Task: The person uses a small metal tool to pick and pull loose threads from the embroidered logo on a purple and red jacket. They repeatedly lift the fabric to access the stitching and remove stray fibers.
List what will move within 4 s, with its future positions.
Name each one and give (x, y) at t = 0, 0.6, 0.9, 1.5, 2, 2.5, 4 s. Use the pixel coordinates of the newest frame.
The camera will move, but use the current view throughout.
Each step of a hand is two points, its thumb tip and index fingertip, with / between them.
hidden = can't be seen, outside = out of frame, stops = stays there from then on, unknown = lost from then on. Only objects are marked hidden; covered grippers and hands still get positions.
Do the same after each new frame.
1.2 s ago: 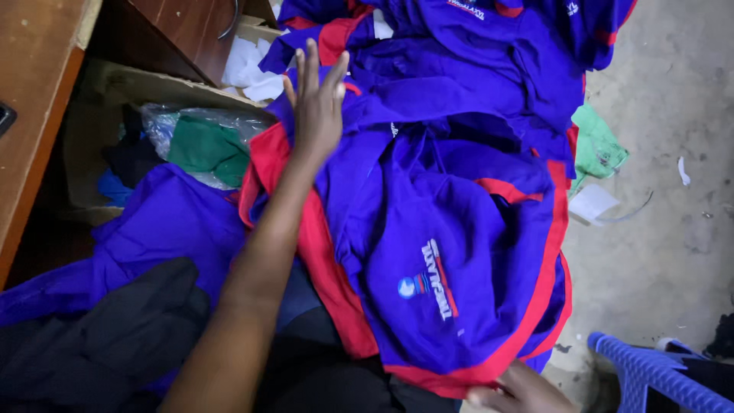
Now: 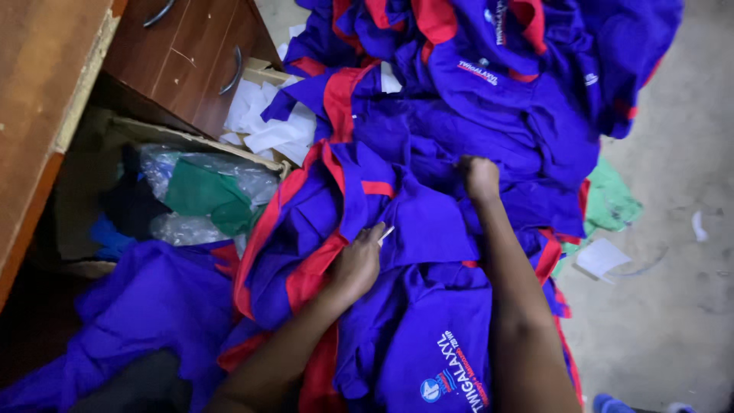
purple and red jacket: (396, 310) outside stops
purple and red jacket: (459, 149) (379, 245) (428, 341) (415, 362) (398, 332) (411, 344) (416, 330)
small metal tool: (385, 234) hidden hidden hidden outside hidden hidden
left hand: (376, 251)/(384, 232) (256, 242)/(276, 234) (241, 302)/(247, 261) (347, 412)/(350, 410) outside (308, 409)/(315, 378) outside/(380, 384)
right hand: (460, 161)/(452, 165) (479, 255)/(486, 274) (381, 343)/(389, 350) (356, 409)/(360, 411) (460, 318)/(435, 314) outside outside/(461, 408)

